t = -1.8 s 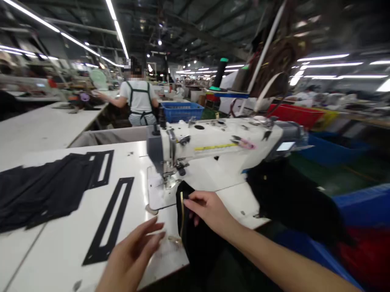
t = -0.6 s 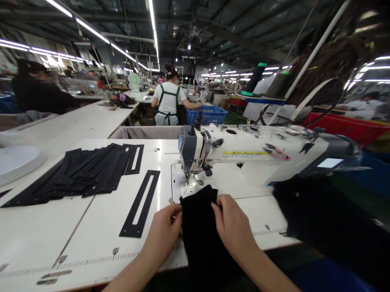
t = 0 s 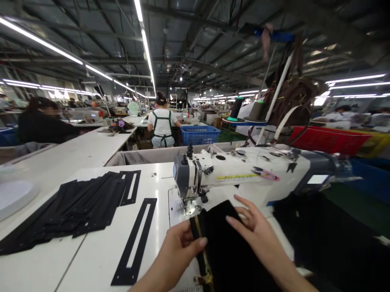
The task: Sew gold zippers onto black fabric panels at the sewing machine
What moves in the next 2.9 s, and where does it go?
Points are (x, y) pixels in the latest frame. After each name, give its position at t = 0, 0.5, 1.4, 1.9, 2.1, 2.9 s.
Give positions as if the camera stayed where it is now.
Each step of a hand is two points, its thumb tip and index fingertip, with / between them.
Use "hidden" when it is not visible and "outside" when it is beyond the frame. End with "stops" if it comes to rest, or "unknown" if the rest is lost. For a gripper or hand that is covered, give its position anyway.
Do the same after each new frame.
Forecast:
black fabric panel with gold zipper: (227, 253) (212, 263) (216, 248) (217, 248) (212, 253) (219, 250)
left hand: (211, 244)/(207, 236) (192, 284)/(182, 230) (189, 259)/(189, 235) outside/(194, 229) outside/(192, 226) unknown
right hand: (230, 217)/(234, 199) (212, 219)/(212, 208) (197, 248)/(189, 225) (195, 251)/(189, 225) (204, 245)/(199, 223) (200, 233)/(193, 219)

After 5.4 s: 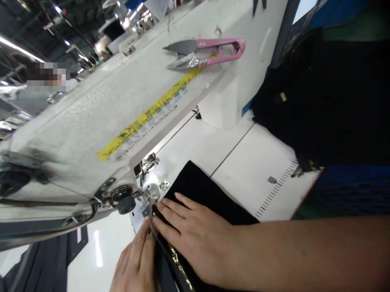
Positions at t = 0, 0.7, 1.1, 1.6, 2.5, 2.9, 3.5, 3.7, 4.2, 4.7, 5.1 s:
black fabric panel with gold zipper: (204, 215) (203, 245) (201, 241) (192, 216) (191, 215) (190, 211) (185, 219) (183, 219) (179, 210) (174, 196) (175, 182)
black slotted zipper facing strip: (166, 260) (181, 268) (182, 263) (182, 242) (181, 241) (180, 239) (171, 239) (169, 235) (166, 228) (161, 215) (163, 212)
right hand: (172, 256)/(153, 220) (174, 254)/(143, 241) (176, 252)/(144, 241) (169, 224)/(146, 213) (171, 223)/(148, 215) (165, 224)/(149, 213) outside/(172, 291) outside (180, 291)/(172, 285) (160, 262)/(160, 260) (160, 224)/(156, 219)

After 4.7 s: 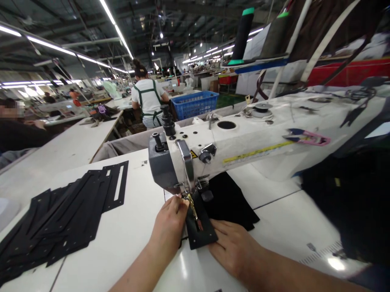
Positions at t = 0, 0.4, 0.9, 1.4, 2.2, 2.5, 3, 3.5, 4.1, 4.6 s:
black fabric panel with gold zipper: (223, 204) (224, 195) (223, 193) (226, 193) (222, 198) (220, 192) (219, 191) (219, 187) (218, 186) (218, 184)
black slotted zipper facing strip: (196, 214) (194, 214) (198, 219) (202, 214) (195, 211) (194, 207) (192, 203) (192, 201) (189, 200) (188, 199)
left hand: (186, 210)/(191, 207) (183, 228)/(192, 207) (190, 226)/(198, 215) (192, 227)/(199, 216) (191, 228)/(199, 225) (188, 218)/(198, 214) (186, 219)/(194, 213) (185, 213)/(192, 208) (183, 210)/(189, 207) (185, 208)/(189, 205)
right hand: (208, 246)/(199, 246) (198, 220)/(195, 214) (199, 202)/(200, 205) (200, 188)/(199, 193) (206, 235)/(197, 235) (202, 222)/(194, 224) (202, 219)/(195, 221) (202, 213)/(190, 212) (197, 211)/(192, 207) (196, 203)/(191, 203)

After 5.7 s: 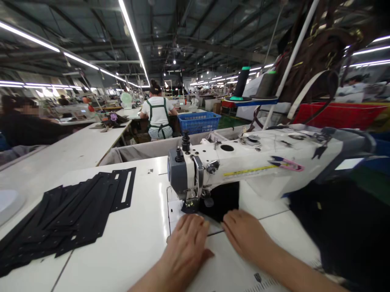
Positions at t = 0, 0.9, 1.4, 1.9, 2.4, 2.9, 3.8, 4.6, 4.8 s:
black fabric panel with gold zipper: (221, 201) (227, 223) (221, 248) (228, 234) (227, 233) (227, 233) (222, 231) (221, 227) (210, 253)
black slotted zipper facing strip: (198, 208) (202, 205) (218, 213) (216, 205) (219, 201) (220, 200) (220, 198) (213, 198) (212, 224)
left hand: (206, 235)/(208, 223) (179, 223)/(185, 234) (236, 261)/(242, 240) (194, 224)/(197, 218) (186, 209)/(190, 211) (188, 215)/(193, 213) (189, 212)/(190, 213) (187, 214)/(191, 213) (186, 237)/(193, 231)

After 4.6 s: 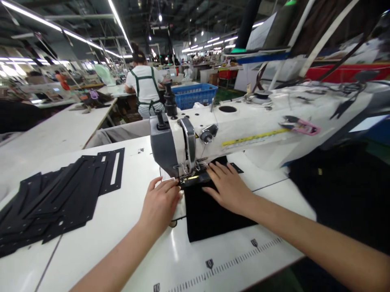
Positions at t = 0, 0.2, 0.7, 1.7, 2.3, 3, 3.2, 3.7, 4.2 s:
black fabric panel with gold zipper: (216, 203) (205, 230) (215, 237) (223, 222) (224, 220) (227, 220) (228, 218) (226, 216) (219, 207)
black slotted zipper facing strip: (208, 174) (207, 202) (225, 223) (196, 229) (197, 230) (199, 228) (200, 228) (201, 223) (198, 218)
left hand: (180, 193)/(184, 192) (178, 217)/(186, 211) (199, 211)/(205, 202) (185, 232)/(190, 234) (183, 212)/(187, 206) (181, 205)/(189, 196) (185, 205)/(191, 199) (186, 201)/(191, 196) (181, 207)/(191, 191)
right hand: (209, 189)/(206, 174) (233, 221)/(216, 202) (219, 208)/(223, 222) unknown

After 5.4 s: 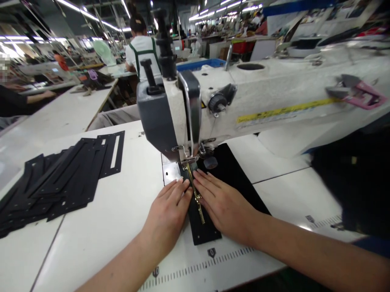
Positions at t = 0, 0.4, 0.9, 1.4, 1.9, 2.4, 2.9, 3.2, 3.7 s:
black fabric panel with gold zipper: (227, 188) (224, 175) (222, 165) (224, 166) (218, 154) (222, 166) (220, 162) (221, 160) (221, 156)
black slotted zipper facing strip: (198, 199) (195, 188) (192, 179) (191, 179) (190, 166) (189, 171) (188, 170) stops
left hand: (187, 199)/(195, 192) (187, 185)/(192, 179) (182, 179)/(188, 177) (182, 186)/(190, 180) (184, 182)/(181, 182) (184, 184)/(189, 184) (183, 190)/(189, 185) (183, 186)/(189, 183) (183, 176)/(187, 175)
right hand: (202, 197)/(191, 182) (199, 184)/(187, 172) (194, 172)/(189, 173) unknown

